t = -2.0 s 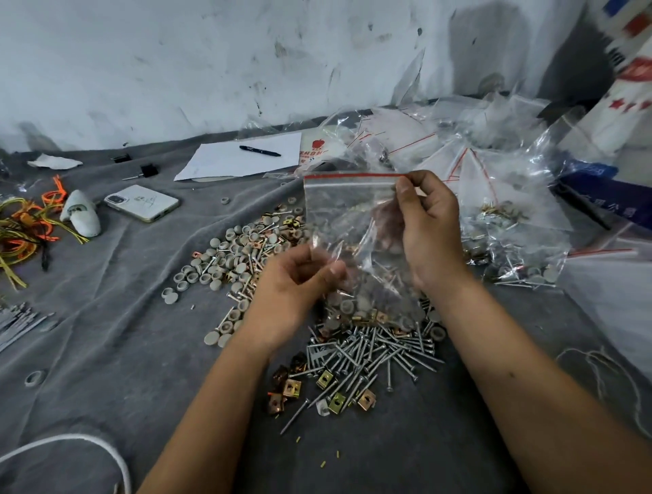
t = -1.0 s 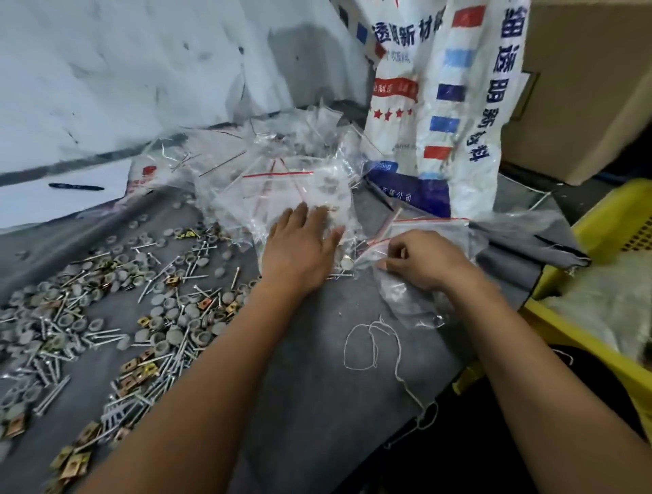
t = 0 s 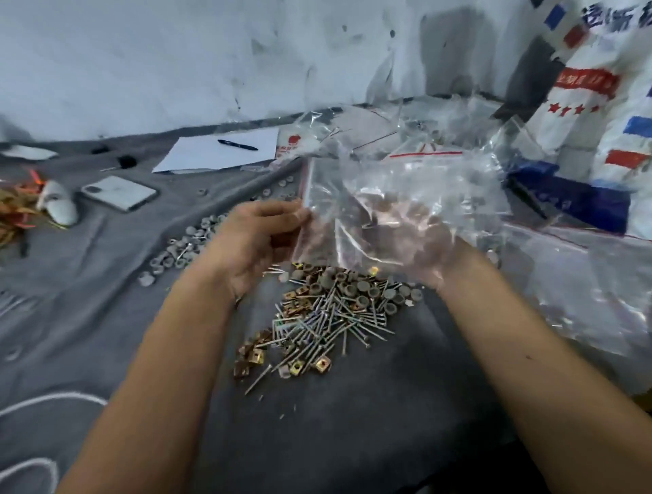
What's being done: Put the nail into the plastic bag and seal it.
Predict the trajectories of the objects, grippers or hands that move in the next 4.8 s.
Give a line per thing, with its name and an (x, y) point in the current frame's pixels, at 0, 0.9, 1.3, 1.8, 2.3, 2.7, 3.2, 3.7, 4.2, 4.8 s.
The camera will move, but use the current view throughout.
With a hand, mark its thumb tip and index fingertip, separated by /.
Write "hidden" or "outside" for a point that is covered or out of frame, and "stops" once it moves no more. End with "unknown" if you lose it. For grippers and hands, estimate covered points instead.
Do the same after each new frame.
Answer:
clear zip bag with red seal: (372, 219) (263, 216) (277, 224) (280, 234) (244, 213) (196, 244) (222, 244) (222, 241) (224, 242) (235, 229)
left hand: (308, 226)/(315, 226) (273, 247)/(253, 244) (280, 250)/(266, 242) (270, 247)/(271, 253) (202, 235)/(202, 232) (238, 244)/(236, 246) (251, 243)/(255, 249) (246, 240)/(250, 244) (249, 239)/(251, 245) (240, 231)/(242, 235)
right hand: (374, 213)/(361, 215) (277, 219)/(270, 235) (266, 228)/(273, 244) (262, 221)/(272, 242) (272, 233)/(290, 233) (278, 263)/(279, 262) (271, 250)/(263, 232) (287, 277)/(301, 267) (279, 252)/(288, 245) (269, 254)/(251, 250)

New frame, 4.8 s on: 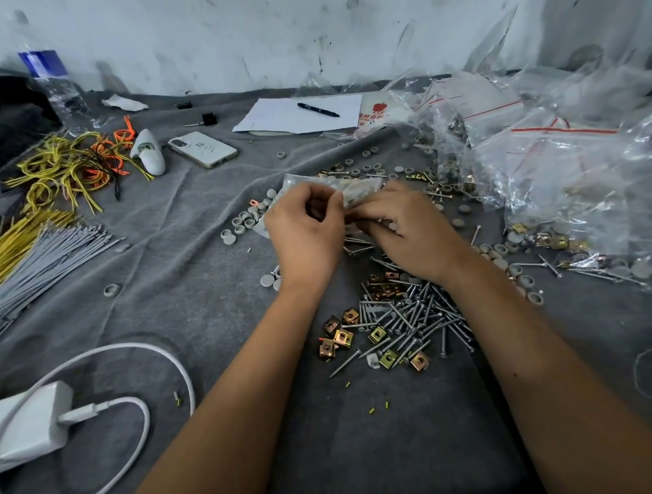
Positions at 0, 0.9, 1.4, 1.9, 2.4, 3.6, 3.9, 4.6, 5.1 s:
left hand: (335, 196)/(338, 201) (342, 205)/(345, 211) (346, 206)/(350, 213) (348, 207)/(352, 214) (348, 208)/(354, 214) (348, 207)/(350, 213) (345, 207)/(350, 212) (333, 202)/(339, 205) (348, 207)/(351, 212)
right hand: (362, 226)/(343, 219) (385, 224)/(391, 215) (387, 198)/(387, 194) (396, 241)/(415, 243) (390, 205)/(393, 198) (369, 204)/(379, 201) (367, 210)/(367, 203) (368, 239)/(371, 241) (369, 204)/(371, 194)

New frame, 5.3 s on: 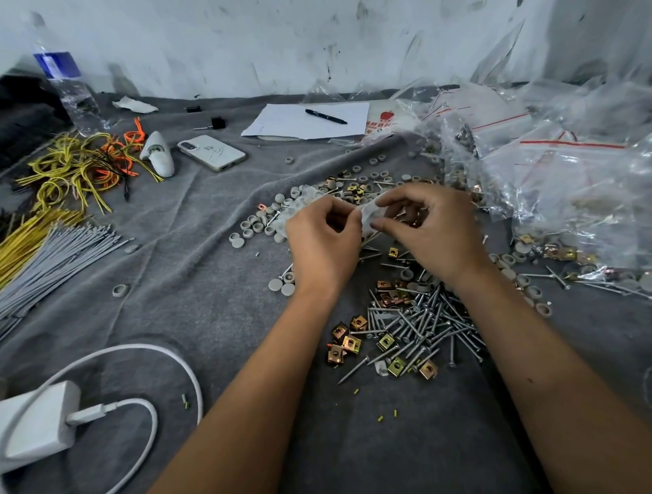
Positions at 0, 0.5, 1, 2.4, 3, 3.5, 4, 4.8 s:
left hand: (354, 212)/(361, 217) (349, 210)/(357, 216) (353, 209)/(359, 216) (349, 210)/(354, 217) (354, 212)/(359, 218) (332, 204)/(338, 209) (354, 216)/(357, 221) (329, 202)/(337, 206)
right hand: (374, 219)/(377, 203) (395, 237)/(404, 238) (393, 200)/(398, 200) (380, 251)/(383, 247) (378, 221)/(378, 202) (369, 256)/(371, 250) (382, 215)/(379, 210) (380, 232)/(383, 231)

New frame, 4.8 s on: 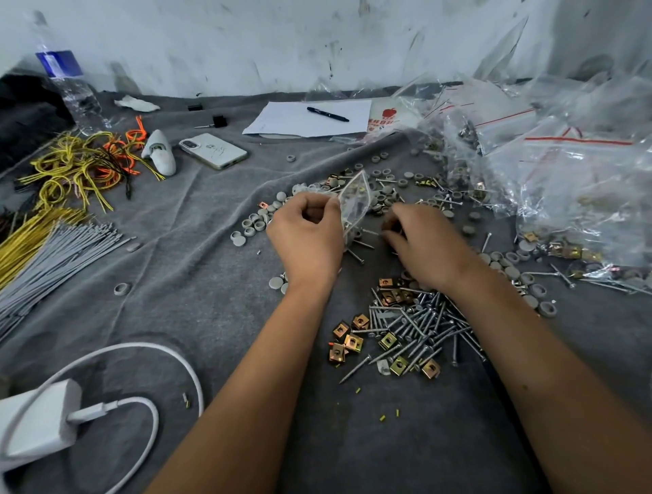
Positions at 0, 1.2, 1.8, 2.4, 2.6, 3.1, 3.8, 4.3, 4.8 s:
clear zip bag with red seal: (326, 204) (327, 206) (333, 205) (282, 197) (289, 192) (304, 196) (315, 203) (321, 204) (323, 203)
left hand: (331, 200)/(339, 203) (338, 201)/(345, 204) (359, 206)/(367, 207) (288, 192)/(296, 194) (294, 192)/(300, 195) (312, 193)/(317, 198) (334, 208)/(336, 206) (350, 215)/(349, 211) (351, 215)/(352, 210)
right hand: (382, 230)/(385, 229) (379, 255)/(392, 250) (414, 185)/(418, 173) (374, 172)/(376, 177) (338, 189)/(345, 178) (374, 234)/(378, 226) (377, 245)/(376, 228) (393, 231)/(399, 228) (396, 229)/(402, 227)

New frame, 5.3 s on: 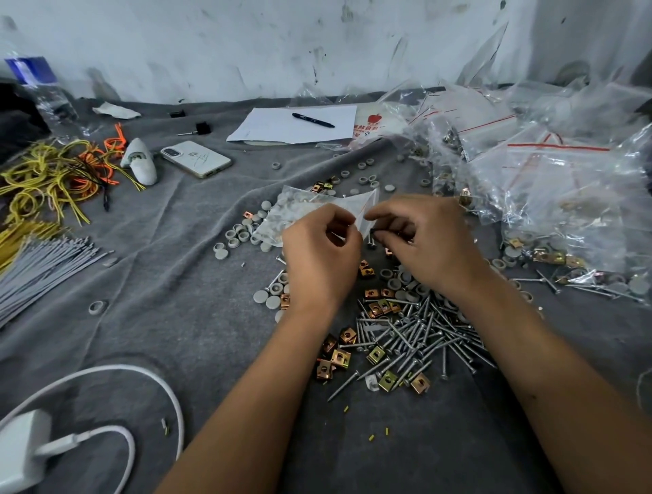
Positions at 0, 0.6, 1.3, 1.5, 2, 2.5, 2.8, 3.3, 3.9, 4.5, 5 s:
left hand: (346, 226)/(356, 222) (348, 219)/(353, 216) (341, 217)/(347, 212) (333, 215)/(341, 211) (334, 215)/(342, 211) (346, 219)/(352, 218) (351, 219)/(356, 218) (341, 218)/(348, 215) (348, 220)/(353, 218) stops
right hand: (380, 235)/(368, 215) (376, 227)/(367, 215) (387, 209)/(390, 200) (376, 252)/(365, 243) (370, 244)/(366, 240) (374, 230)/(370, 211) (375, 226)/(375, 209) (384, 241)/(392, 231) (378, 226)/(379, 216) (395, 211)/(395, 200) (388, 263)/(404, 260)

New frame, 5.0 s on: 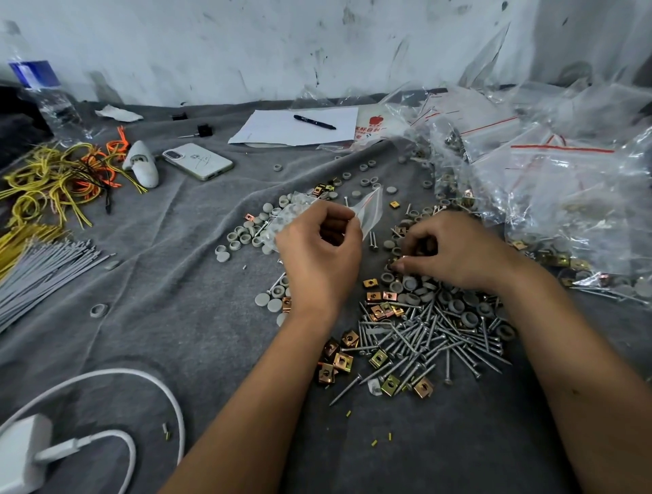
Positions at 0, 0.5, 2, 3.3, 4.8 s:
clear zip bag with red seal: (323, 212) (322, 216) (334, 215) (334, 216) (396, 215)
left hand: (350, 220)/(354, 220) (356, 223)/(360, 223) (346, 220)/(354, 218) (360, 222)/(365, 222) (362, 228)/(380, 227)
right hand: (390, 265)/(406, 262) (389, 226)/(383, 217) (389, 215)/(394, 213) (397, 221)/(392, 180) (410, 194)/(411, 213)

